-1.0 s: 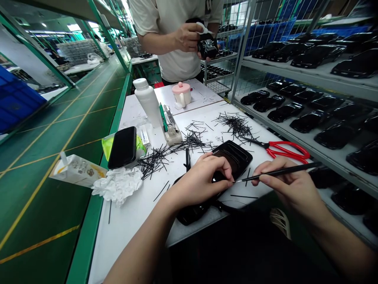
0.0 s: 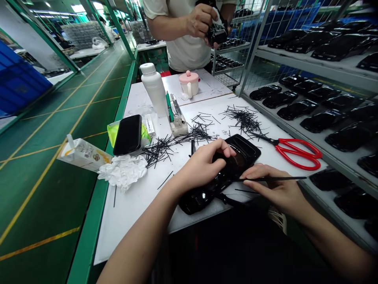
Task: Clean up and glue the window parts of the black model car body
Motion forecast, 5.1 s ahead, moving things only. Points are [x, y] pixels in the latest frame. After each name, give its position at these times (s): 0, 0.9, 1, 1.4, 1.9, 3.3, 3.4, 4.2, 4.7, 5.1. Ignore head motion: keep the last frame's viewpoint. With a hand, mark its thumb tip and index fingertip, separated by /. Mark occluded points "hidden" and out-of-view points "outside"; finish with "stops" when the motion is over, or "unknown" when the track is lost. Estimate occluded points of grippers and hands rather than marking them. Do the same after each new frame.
black tweezers: [269, 179] [264, 175] [265, 177] [266, 173] [248, 172] [256, 169] [256, 170] [265, 186] [255, 176] [252, 175]
right hand: [246, 183]/[248, 182] [240, 182]/[239, 181] [241, 184]/[239, 182] [241, 180]/[240, 180] [235, 177]/[236, 185] [239, 178]/[236, 182] [239, 178]/[237, 183] [241, 187]/[242, 188] [233, 180]/[242, 184] [231, 176]/[245, 185]

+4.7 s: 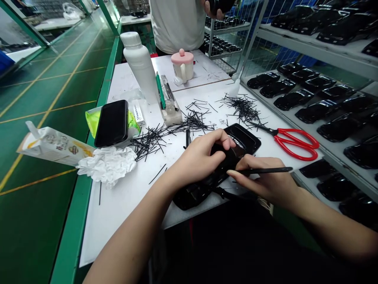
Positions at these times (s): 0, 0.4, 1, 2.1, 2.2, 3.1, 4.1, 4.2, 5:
black model car body: [220, 167] [219, 168] [221, 167] [212, 172] [213, 172] [222, 156] [225, 157] [226, 155] [212, 171]
black tweezers: [260, 171] [256, 169] [307, 162] [265, 153] stops
thin glue applicator stick: hidden hidden hidden hidden hidden hidden [157, 104] [158, 101] [241, 40]
left hand: [219, 155]/[227, 152] [219, 155]/[227, 152] [218, 155]/[227, 153] [213, 154]/[220, 150] [213, 155]/[220, 151] [210, 159]/[218, 154] [211, 161]/[218, 156] [211, 161]/[219, 157] [217, 157]/[222, 155]
right hand: [231, 173]/[241, 177] [229, 169]/[244, 179] [256, 165]/[264, 171] [259, 144]/[268, 147] [245, 132]/[253, 134] [204, 118]/[205, 124] [157, 110]/[158, 105] [154, 103]/[157, 102] outside/[292, 8]

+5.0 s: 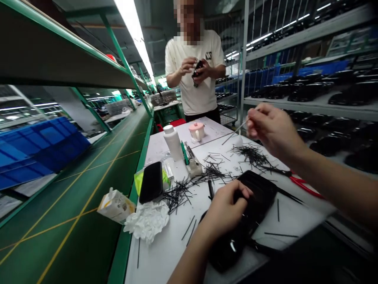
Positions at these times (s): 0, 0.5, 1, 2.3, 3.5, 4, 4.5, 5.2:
black model car body: [243, 217] [249, 211] [250, 210] [253, 203] [238, 221] [236, 207] [233, 192] [241, 198]
black tweezers: [289, 196] [289, 196] [289, 196] [289, 196] [289, 196] [289, 196] [289, 196] [284, 167]
thin glue applicator stick: [236, 131] [280, 209] [270, 209] hidden hidden hidden hidden hidden
left hand: [243, 202]/[248, 200] [244, 194]/[248, 196] [245, 195]/[250, 197] [282, 258]/[269, 196] [232, 278]/[206, 238] unknown
right hand: [246, 110]/[256, 119] [290, 193]/[298, 207] [281, 196]/[287, 209] [205, 159]/[200, 151] unknown

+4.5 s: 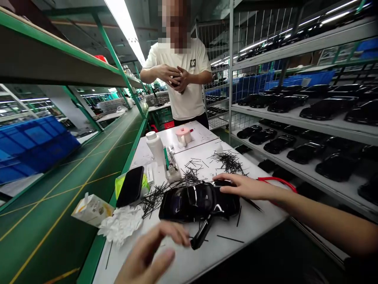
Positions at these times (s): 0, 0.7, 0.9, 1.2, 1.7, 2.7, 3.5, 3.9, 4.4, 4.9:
black model car body: [200, 201] [207, 206] [200, 205] [202, 204] [199, 204] [203, 203] [210, 204] [213, 207] [215, 210] [215, 207]
black tweezers: [252, 204] [236, 182] [224, 204] [216, 212] [207, 199] [216, 202] [228, 229] [212, 221] [206, 222] [204, 220]
right hand: [220, 188]/[213, 181] [239, 183]/[241, 176] [209, 214]/[213, 213] [205, 217]/[205, 217] [198, 207]/[201, 208] [204, 208]/[207, 210] [221, 212]/[214, 221] [225, 210]/[216, 224] [220, 208]/[215, 224] [217, 213]/[210, 225]

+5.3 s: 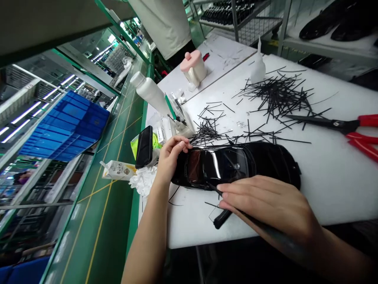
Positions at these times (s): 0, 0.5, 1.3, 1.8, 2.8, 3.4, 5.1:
black model car body: [232, 166] [228, 167] [225, 167] [227, 166] [235, 164] [236, 164] [239, 162]
black tweezers: [254, 221] [259, 225] [257, 204] [253, 217] [223, 193] [222, 192] [228, 195]
right hand: [233, 206]/[223, 208] [237, 209]/[226, 211] [228, 200]/[226, 200] [229, 205]/[223, 210] [228, 202]/[227, 221] [226, 200]/[228, 219] [235, 198]/[235, 220]

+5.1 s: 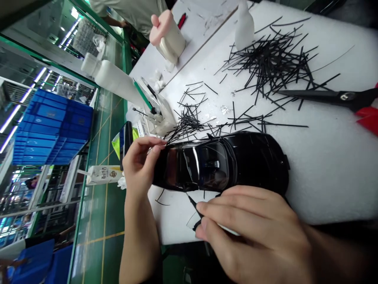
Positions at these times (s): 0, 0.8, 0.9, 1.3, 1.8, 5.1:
black tweezers: [201, 212] [254, 261] [263, 264] [328, 251] [316, 239] hidden
thin black strip: hidden [187, 192] [187, 193] [179, 207] hidden [111, 233]
left hand: [158, 148]/[157, 144] [179, 191]/[178, 210] [179, 191]/[174, 212] [177, 214]/[161, 240] unknown
right hand: [208, 218]/[207, 245] [213, 236]/[218, 248] [217, 237]/[219, 248] [244, 212]/[254, 233] [241, 220]/[252, 232] unknown

